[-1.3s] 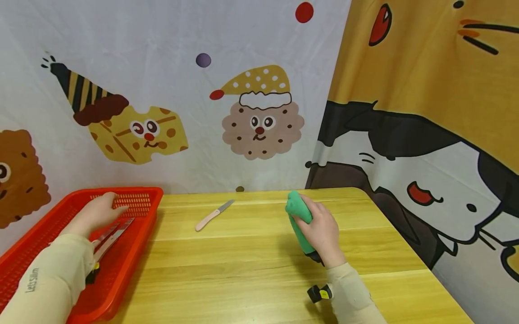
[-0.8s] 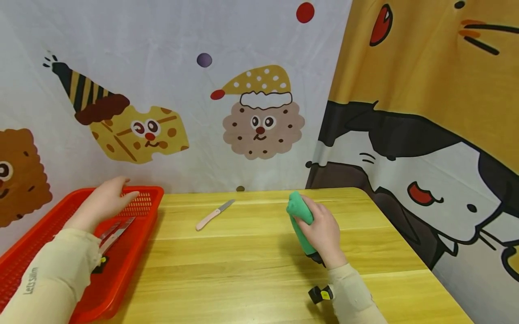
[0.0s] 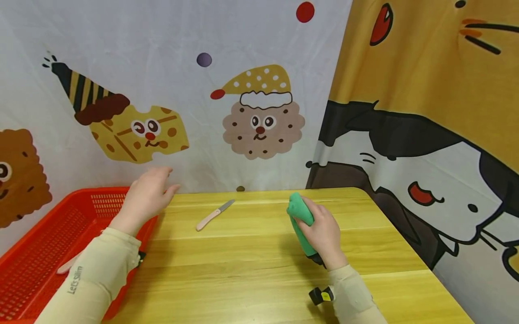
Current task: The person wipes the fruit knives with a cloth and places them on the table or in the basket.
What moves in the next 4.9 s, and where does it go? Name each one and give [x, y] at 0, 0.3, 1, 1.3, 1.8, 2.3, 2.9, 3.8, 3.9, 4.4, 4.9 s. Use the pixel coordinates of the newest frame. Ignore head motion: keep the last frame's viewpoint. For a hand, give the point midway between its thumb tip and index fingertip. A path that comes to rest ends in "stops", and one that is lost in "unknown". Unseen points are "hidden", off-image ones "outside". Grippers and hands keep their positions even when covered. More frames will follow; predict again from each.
fruit knife with cream handle: [215, 215] [215, 215] [215, 215] [215, 215] [218, 211] [218, 211] [218, 211] [218, 213] [218, 212] [219, 212] [227, 199]
left hand: [175, 180] [192, 183] [209, 199] [215, 202] [217, 210] [218, 216] [216, 218] [215, 217] [216, 216] [217, 216] [226, 204]

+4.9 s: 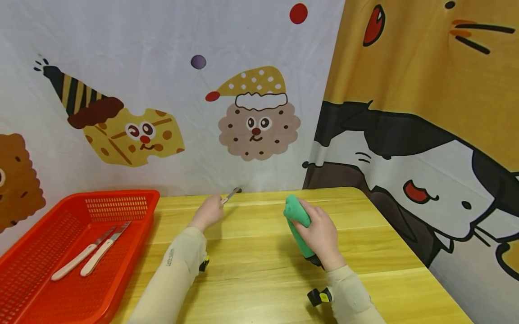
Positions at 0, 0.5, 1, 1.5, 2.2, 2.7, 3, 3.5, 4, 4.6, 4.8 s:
fruit knife with cream handle: [224, 202] [236, 194] [241, 192] [245, 204] [246, 225] [248, 224] [251, 222] [251, 223] [249, 219] [244, 228] [243, 229]
green cloth: [298, 225] [299, 223] [296, 222] [284, 221] [266, 224] [267, 219] [276, 210] [284, 205] [276, 207] [262, 218] [260, 219]
left hand: [223, 206] [237, 197] [242, 198] [248, 208] [251, 224] stops
right hand: [297, 211] [297, 209] [293, 208] [281, 210] [262, 217] [266, 211] [274, 202] [281, 196] [274, 199] [258, 213] [257, 215]

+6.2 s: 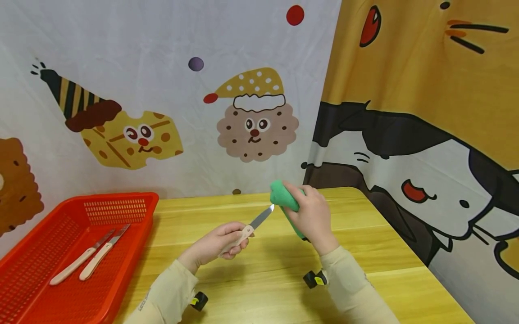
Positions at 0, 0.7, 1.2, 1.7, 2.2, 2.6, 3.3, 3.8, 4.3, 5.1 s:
fruit knife with cream handle: [247, 231] [243, 225] [243, 228] [243, 232] [246, 230] [246, 233] [240, 228] [235, 217] [230, 210] [232, 206]
green cloth: [286, 202] [289, 206] [262, 222] [261, 223] [273, 215] [282, 211] [294, 212] [295, 213] [294, 213] [288, 215]
left hand: [249, 235] [245, 231] [246, 231] [248, 233] [248, 236] [248, 239] [242, 233] [238, 221] [235, 213] [228, 209]
right hand: [284, 195] [286, 198] [259, 218] [257, 220] [271, 208] [280, 204] [293, 202] [294, 203] [293, 204] [285, 206]

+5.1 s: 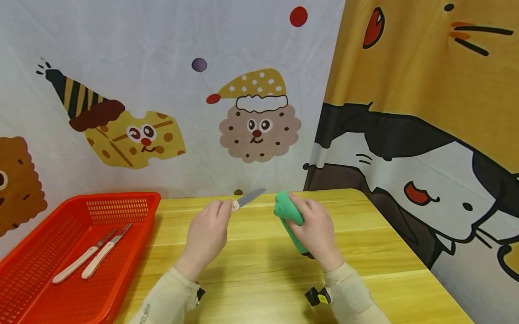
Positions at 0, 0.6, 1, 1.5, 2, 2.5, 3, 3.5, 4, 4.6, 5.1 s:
fruit knife with cream handle: [234, 206] [242, 208] [266, 198] [246, 209] [246, 211] stops
green cloth: [289, 216] [267, 220] [261, 221] [273, 212] [286, 208] [290, 207] [265, 219] [265, 218] [278, 213] [286, 210] [289, 209]
left hand: [230, 210] [236, 209] [238, 213] [242, 211] [242, 212] [238, 213] [241, 213] [244, 214] [242, 215] stops
right hand: [288, 207] [264, 213] [257, 213] [272, 203] [285, 198] [289, 197] [263, 212] [263, 210] [276, 203] [286, 201] [289, 199]

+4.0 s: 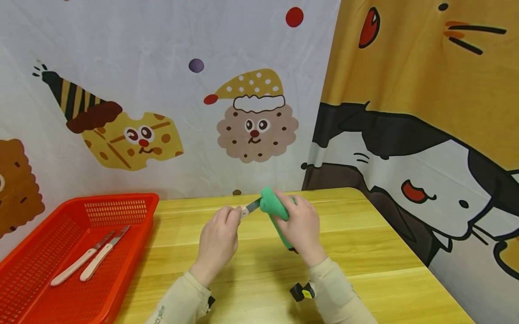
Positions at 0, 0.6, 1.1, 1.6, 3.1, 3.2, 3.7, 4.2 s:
green cloth: [276, 212] [284, 210] [287, 209] [271, 216] [278, 213] [280, 212] [286, 210] [289, 210]
right hand: [274, 203] [284, 201] [287, 199] [269, 208] [276, 203] [278, 202] [285, 199] [289, 200]

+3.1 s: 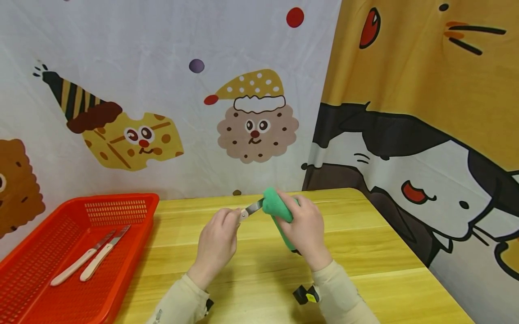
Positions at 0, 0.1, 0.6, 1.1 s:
green cloth: [278, 213] [280, 212] [286, 210] [289, 211]
right hand: [276, 203] [278, 203] [285, 200] [289, 201]

